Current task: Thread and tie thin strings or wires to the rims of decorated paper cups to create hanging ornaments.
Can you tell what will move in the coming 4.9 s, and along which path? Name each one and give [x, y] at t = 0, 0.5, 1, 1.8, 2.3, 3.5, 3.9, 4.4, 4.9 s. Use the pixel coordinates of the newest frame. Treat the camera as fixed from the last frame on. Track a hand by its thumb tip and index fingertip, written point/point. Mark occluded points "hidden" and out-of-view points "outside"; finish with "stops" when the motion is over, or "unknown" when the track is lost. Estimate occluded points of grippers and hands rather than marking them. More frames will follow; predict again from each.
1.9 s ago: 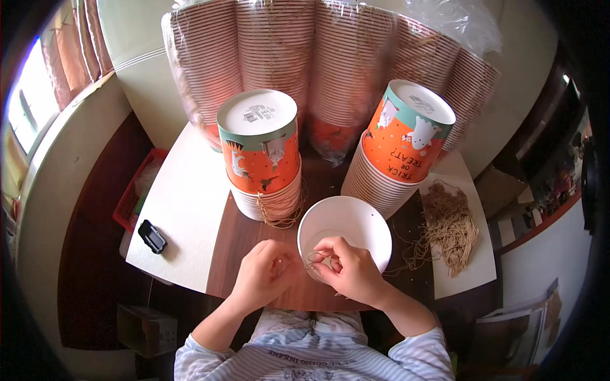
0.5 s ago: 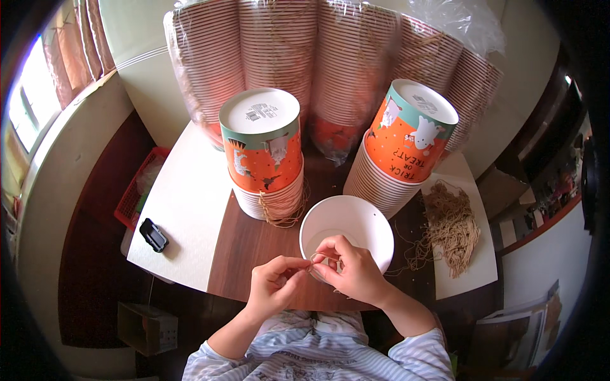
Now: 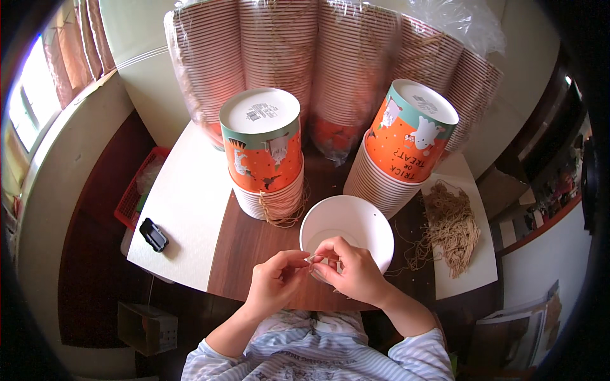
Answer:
orange Halloween paper bucket: [347, 235] [347, 236] [347, 236] [347, 235] [347, 234] [346, 238] [347, 243] [338, 240] [327, 238]
piece of thin twine: [313, 261] [309, 265] [309, 264] [312, 267] [313, 270] [315, 281] [321, 287] [324, 292] [326, 291]
left hand: [304, 268]/[305, 254] [297, 271]/[296, 266] [301, 270]/[298, 267] [306, 275]/[305, 271] [307, 270]/[311, 270] [302, 287]/[302, 280] [312, 296]/[310, 291] [315, 298]/[317, 290] [321, 296]/[322, 288]
right hand: [316, 266]/[320, 250] [315, 265]/[321, 251] [315, 266]/[321, 252] [316, 266]/[320, 255] [317, 278]/[314, 269] [322, 285]/[326, 280] [323, 298]/[325, 290] [325, 296]/[330, 290] [330, 293]/[331, 289]

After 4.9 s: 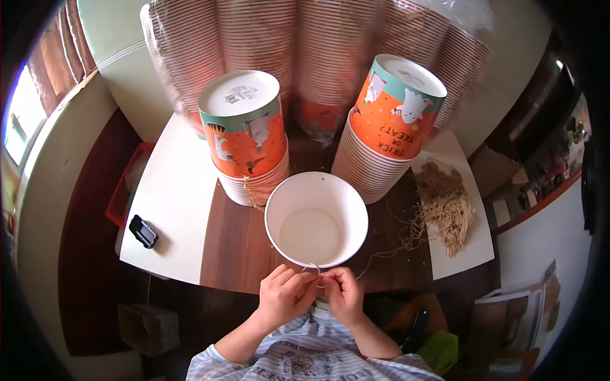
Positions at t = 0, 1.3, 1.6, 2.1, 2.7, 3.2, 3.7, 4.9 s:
orange Halloween paper bucket: [316, 221] [315, 222] [315, 221] [315, 221] [315, 221] [318, 217] [318, 217] [311, 204]
piece of thin twine: [319, 276] [317, 278] [318, 283] [318, 286] [322, 287] [324, 288] [324, 289] [320, 287]
left hand: [314, 282]/[314, 274] [308, 284]/[313, 275] [298, 288]/[295, 281] [311, 296]/[310, 297] [306, 275]/[308, 278] [308, 264]/[308, 264] [307, 263]/[306, 266] [301, 255]/[296, 254]
right hand: [323, 278]/[324, 274] [321, 287]/[323, 286] [312, 297]/[306, 292] [310, 305]/[309, 297] [314, 315]/[306, 309] [312, 316]/[309, 309] [312, 317]/[310, 312] [312, 312]/[323, 307]

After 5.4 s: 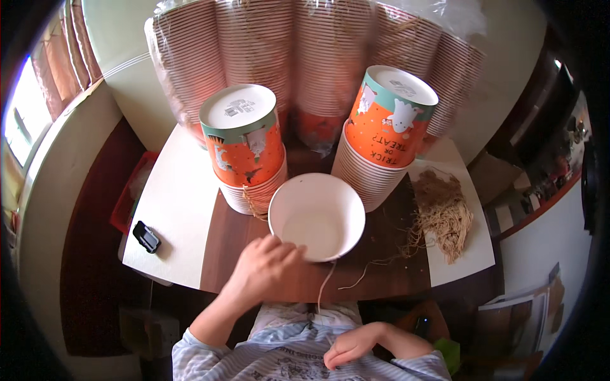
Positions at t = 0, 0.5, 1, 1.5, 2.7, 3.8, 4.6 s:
orange Halloween paper bucket: [316, 218] [322, 257] [316, 256] [316, 264] [321, 262] [321, 262] [343, 253]
piece of thin twine: [321, 293] [353, 286] [337, 279] [333, 241] [320, 227] [320, 230] [326, 219]
left hand: [285, 267]/[301, 246] [333, 291]/[342, 281] [322, 291]/[319, 285] [289, 266]/[283, 261] [263, 253]/[272, 245] [269, 259]/[272, 249] [282, 291]/[283, 288]
right hand: [331, 366]/[336, 369] [410, 228]/[405, 253] [402, 221]/[387, 249] [304, 250]/[292, 242] [290, 255]/[293, 251] [285, 253]/[285, 250] [312, 248]/[307, 243]

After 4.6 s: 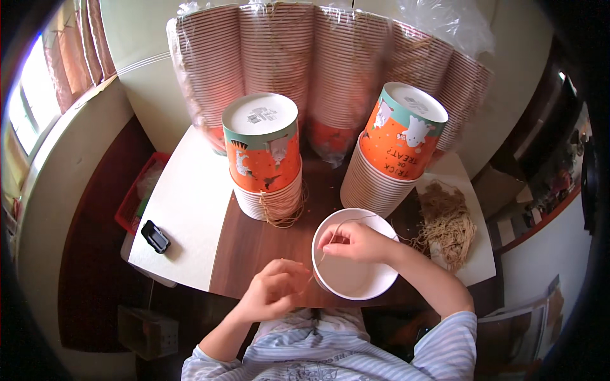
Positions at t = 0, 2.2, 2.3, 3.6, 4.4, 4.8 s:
piece of thin twine: [339, 227] [367, 246] [366, 246] [372, 242] stops
left hand: [294, 296]/[296, 292] [310, 265]/[303, 252] [309, 263]/[303, 250] [304, 268]/[305, 259] [310, 269]/[312, 256] [308, 268]/[303, 243]
right hand: [325, 254]/[319, 250] [314, 273]/[313, 255] [314, 272]/[313, 255] [318, 264]/[323, 252] stops

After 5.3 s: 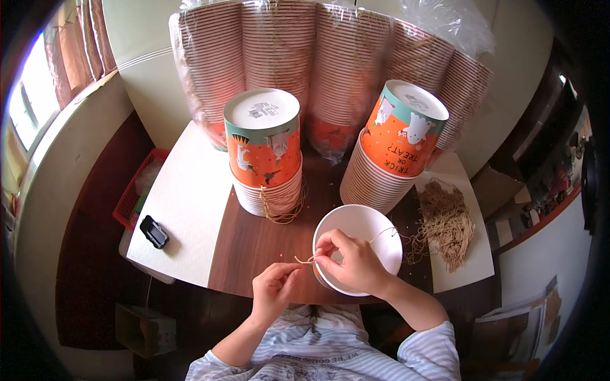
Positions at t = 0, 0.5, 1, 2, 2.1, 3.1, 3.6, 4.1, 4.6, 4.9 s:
orange Halloween paper bucket: [358, 248] [358, 248] [358, 248] [354, 249] [354, 249] [349, 247] [346, 248] [343, 250] stops
left hand: [298, 271]/[298, 267] [306, 262]/[305, 251] [307, 264]/[306, 261] [309, 272]/[310, 263] [311, 273]/[311, 265] [308, 265]/[307, 262] [311, 264]/[312, 262] [310, 265]/[311, 264] [306, 267]/[308, 265] [304, 267]/[305, 262]
right hand: [316, 258]/[322, 247] [316, 259]/[322, 248] [316, 259]/[322, 249] [317, 263]/[321, 259] [317, 263]/[320, 259] [318, 259]/[322, 256] [321, 258]/[325, 257] [325, 261]/[327, 262] [325, 255]/[326, 253] [328, 264]/[327, 261]

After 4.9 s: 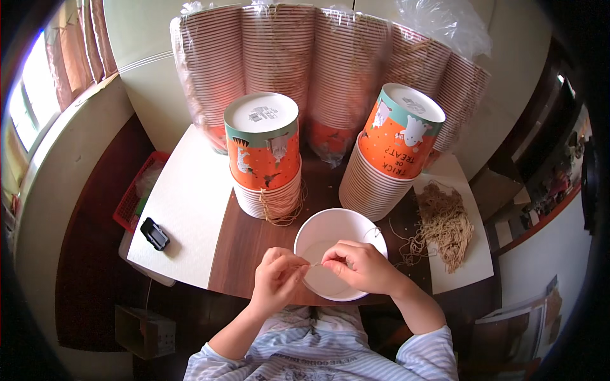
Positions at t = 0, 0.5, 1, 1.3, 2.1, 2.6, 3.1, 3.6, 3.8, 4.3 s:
orange Halloween paper bucket: [340, 251] [342, 252] [341, 252] [341, 252] [326, 233] [328, 232] [331, 229] [335, 226] [336, 227] [298, 221]
piece of thin twine: [362, 236] [365, 234] [357, 260] [351, 272] [348, 257] [342, 255] [345, 248] [354, 243] [365, 235] [355, 167]
left hand: [304, 268]/[305, 262] [312, 275]/[312, 268] [292, 281]/[293, 275] [296, 286]/[295, 280] [314, 286]/[316, 285] [311, 271]/[312, 272] [314, 268]/[312, 268] [308, 264]/[304, 263] [288, 256]/[285, 251] [229, 179]/[243, 180]
right hand: [327, 265]/[327, 261] [328, 266]/[331, 266] [319, 306]/[322, 293] [311, 311]/[307, 308] [324, 297]/[322, 294] [321, 303]/[320, 304] [319, 298]/[323, 302] [332, 285]/[333, 280] [351, 265]/[352, 257] [359, 149]/[352, 166]

